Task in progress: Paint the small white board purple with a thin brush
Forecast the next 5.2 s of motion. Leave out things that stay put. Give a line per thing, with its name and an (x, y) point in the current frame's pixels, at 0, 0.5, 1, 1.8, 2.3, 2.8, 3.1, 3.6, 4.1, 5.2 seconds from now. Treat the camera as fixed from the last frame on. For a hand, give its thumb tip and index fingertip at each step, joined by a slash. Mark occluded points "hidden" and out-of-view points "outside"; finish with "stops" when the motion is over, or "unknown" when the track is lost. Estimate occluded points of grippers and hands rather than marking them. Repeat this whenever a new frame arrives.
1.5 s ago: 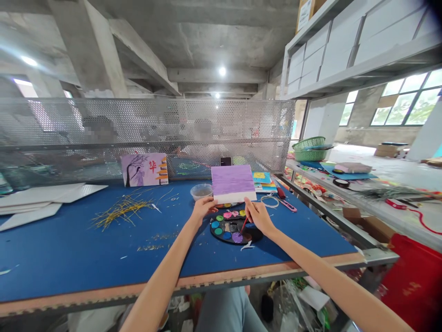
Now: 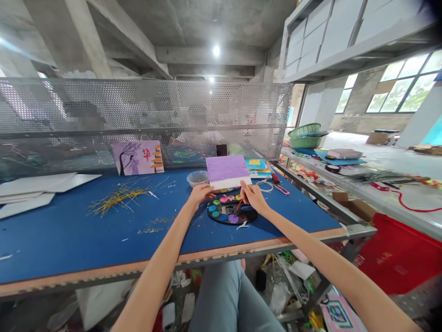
thin red paintbrush: (240, 205) (239, 204) (261, 174) (261, 176) (260, 176) (262, 175) (264, 173) (261, 175) (261, 175) (258, 177)
right hand: (242, 180)/(244, 199) (241, 180)/(243, 199) (260, 172)/(256, 179) (259, 172)/(254, 179) (259, 172)/(254, 179) (260, 171)/(256, 179) (264, 170)/(258, 177) (261, 171)/(256, 179) stops

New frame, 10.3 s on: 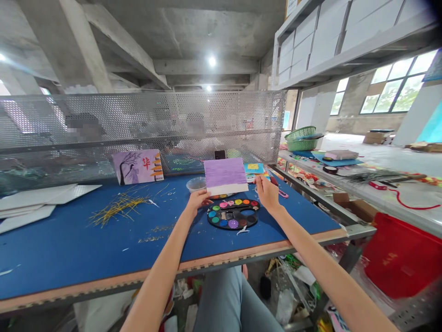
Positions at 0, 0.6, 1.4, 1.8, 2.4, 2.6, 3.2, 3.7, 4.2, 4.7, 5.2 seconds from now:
thin red paintbrush: (259, 178) (254, 185) (241, 208) (257, 184) (252, 183) (253, 182) (254, 182) (251, 183) (254, 182) (253, 181) (259, 180)
right hand: (258, 177)/(253, 183) (255, 175)/(252, 191) (238, 189)/(242, 205) (258, 175)/(252, 187) (250, 181)/(246, 187) (251, 180)/(246, 187) (251, 180)/(247, 186) (249, 181)/(245, 187) (251, 180)/(247, 187) (252, 180)/(249, 187) (257, 178)/(253, 185)

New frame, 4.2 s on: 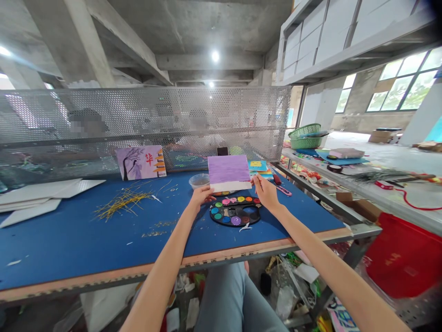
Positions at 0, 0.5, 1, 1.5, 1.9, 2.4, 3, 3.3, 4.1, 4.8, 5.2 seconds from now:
thin red paintbrush: (257, 179) (256, 178) (262, 177) (254, 187) (241, 207) (242, 205) (254, 182) stops
right hand: (254, 177)/(250, 183) (255, 177)/(252, 183) (260, 174)/(256, 181) (253, 177)/(251, 190) (240, 186)/(244, 203) (242, 184)/(245, 201) (254, 178)/(249, 185) stops

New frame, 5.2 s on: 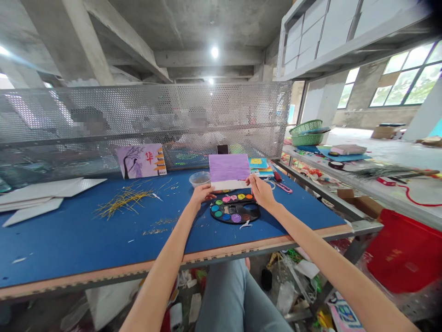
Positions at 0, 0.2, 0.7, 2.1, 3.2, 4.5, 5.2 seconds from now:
thin red paintbrush: (251, 180) (253, 179) (255, 178) (251, 189) (251, 180) stops

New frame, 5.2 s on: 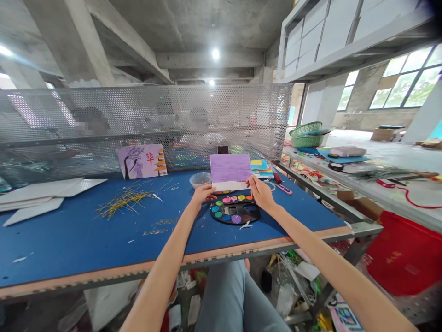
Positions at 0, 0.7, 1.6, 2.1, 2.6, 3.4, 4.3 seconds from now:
thin red paintbrush: (251, 182) (249, 183) (251, 187) (243, 204) (243, 204) (249, 183) (250, 182)
right hand: (250, 179)/(246, 185) (249, 180)/(244, 185) (251, 176)/(247, 188) (242, 182)/(244, 202) (243, 181)/(245, 200) (249, 179)/(244, 186) (250, 179)/(244, 185)

